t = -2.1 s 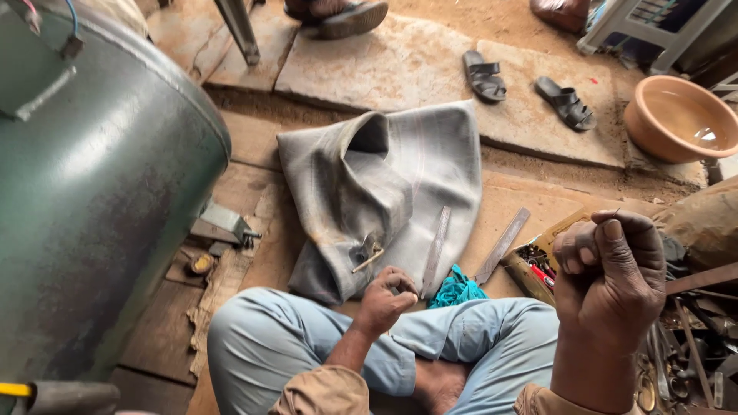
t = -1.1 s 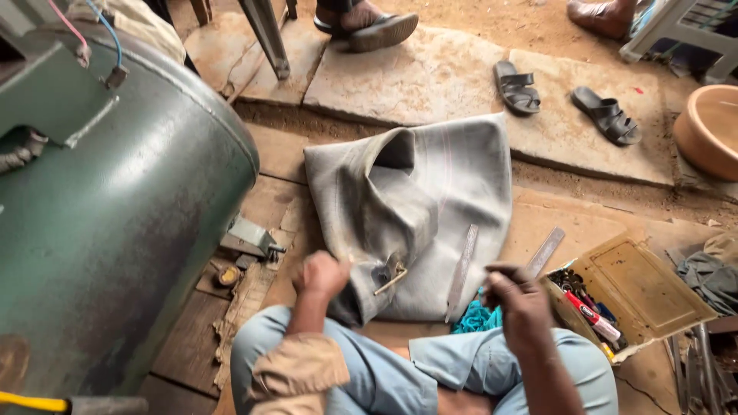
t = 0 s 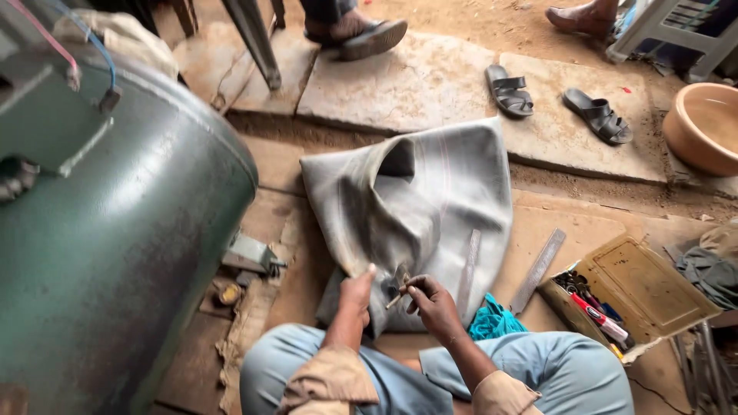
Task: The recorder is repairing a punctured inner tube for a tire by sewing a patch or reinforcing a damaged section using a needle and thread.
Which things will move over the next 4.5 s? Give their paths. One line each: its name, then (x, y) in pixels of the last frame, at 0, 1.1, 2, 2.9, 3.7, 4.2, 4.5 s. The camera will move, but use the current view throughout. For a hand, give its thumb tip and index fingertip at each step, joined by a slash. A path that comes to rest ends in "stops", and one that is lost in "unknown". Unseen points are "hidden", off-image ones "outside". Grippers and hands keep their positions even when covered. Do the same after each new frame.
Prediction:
sewing needle with thread: (406, 285) (418, 287) (406, 305) (396, 298) (390, 294) stops
right hand: (410, 288)/(406, 285) (423, 291)/(420, 286) (410, 309)/(409, 309) (403, 297)/(399, 297) (398, 293)/(390, 292) stops

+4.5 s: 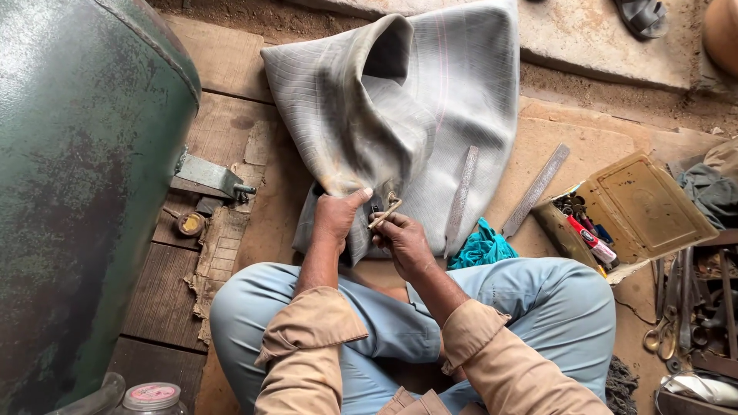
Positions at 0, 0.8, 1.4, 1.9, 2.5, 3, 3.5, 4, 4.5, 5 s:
sewing needle with thread: (374, 217) (375, 214) (375, 213) (379, 222) (383, 219) (371, 197) (370, 197) (371, 168) (373, 174) (363, 187)
left hand: (367, 190)/(365, 186) (362, 195)/(360, 195) (363, 197)/(359, 196) (363, 194)/(359, 193) (362, 191)/(359, 191) (352, 175)/(357, 181) stops
right hand: (379, 222)/(372, 218) (381, 220)/(375, 216) (381, 216)/(375, 213) (383, 223)/(382, 227) (387, 219)/(385, 217) (374, 199)/(378, 194) (375, 201)/(379, 198) (374, 164)/(375, 169) (382, 157)/(377, 165) (381, 175)/(376, 169)

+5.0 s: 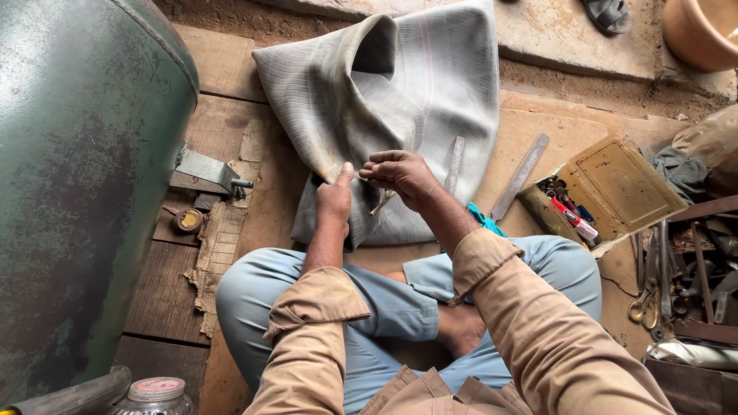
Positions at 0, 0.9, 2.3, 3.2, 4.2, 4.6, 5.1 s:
grey rubber inner tube: (382, 121) (375, 128) (391, 117) stops
sewing needle with thread: (360, 175) (372, 79) (382, 179) (380, 182) stops
left hand: (348, 164)/(347, 176) (355, 186)/(356, 183) stops
right hand: (376, 163)/(372, 158) (373, 80)/(370, 80) (387, 181)/(384, 176) stops

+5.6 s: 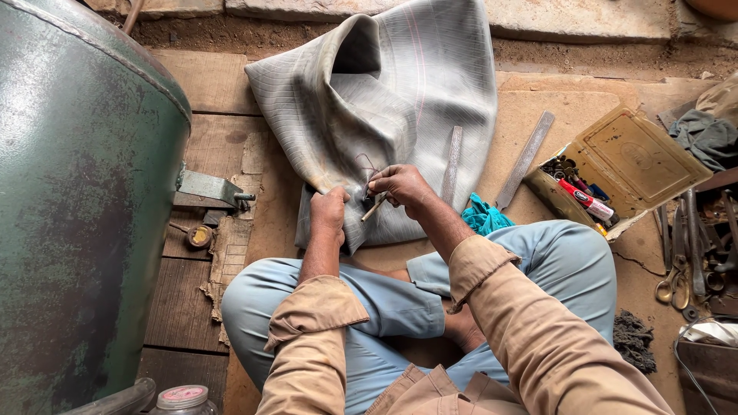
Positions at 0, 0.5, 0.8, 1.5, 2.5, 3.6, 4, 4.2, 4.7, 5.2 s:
sewing needle with thread: (367, 189) (365, 192) (368, 188) (369, 191) (361, 210) (392, 274) (384, 226) (381, 253) (377, 316) (379, 341)
right hand: (371, 185)/(372, 184) (370, 188)/(371, 187) (373, 184)/(373, 181) (371, 183)/(373, 177) (352, 211)/(365, 219) (391, 274)/(397, 276) (396, 225)/(397, 223) (386, 250)/(386, 247) (376, 323)/(377, 324) (376, 350)/(381, 352)

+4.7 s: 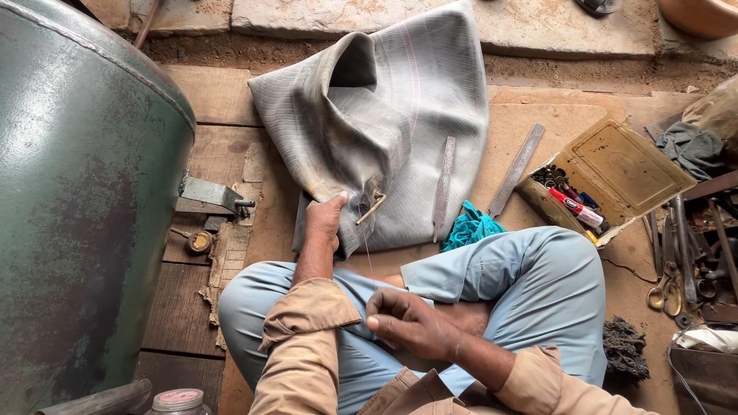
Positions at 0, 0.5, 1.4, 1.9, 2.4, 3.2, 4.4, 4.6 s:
sewing needle with thread: (372, 316) (375, 340) (382, 254) (384, 217) (363, 222) (362, 215) stops
right hand: (371, 322)/(373, 324) (371, 348)/(376, 351) (385, 253)/(381, 250) (387, 220)/(384, 217) (369, 219)/(366, 222) (369, 214)/(362, 214) (365, 220)/(359, 217) (366, 220)/(359, 218)

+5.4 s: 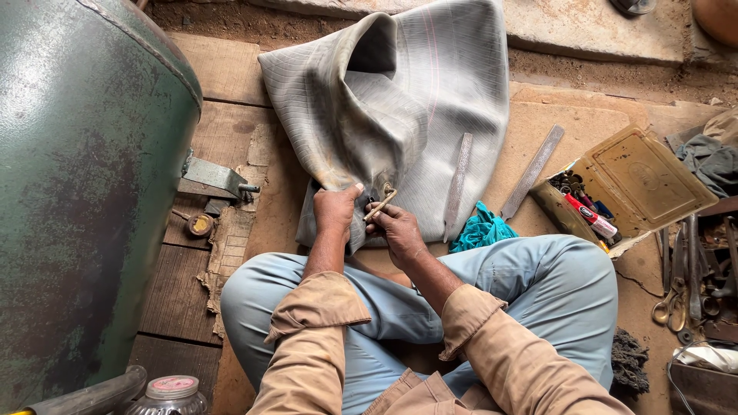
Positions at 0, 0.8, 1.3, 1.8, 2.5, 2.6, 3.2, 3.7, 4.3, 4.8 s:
sewing needle with thread: (369, 206) (368, 207) (369, 206) (369, 203) (381, 208) (380, 205) (370, 182) (367, 184) (366, 187) (371, 173)
right hand: (375, 212)/(368, 208) (374, 212)/(367, 209) (375, 209)/(368, 206) (374, 204)/(367, 205) (388, 207)/(385, 204) (400, 202)/(399, 196) (375, 183)/(380, 182) (371, 185)/(383, 190) (368, 189)/(379, 188) (379, 164)/(383, 166)

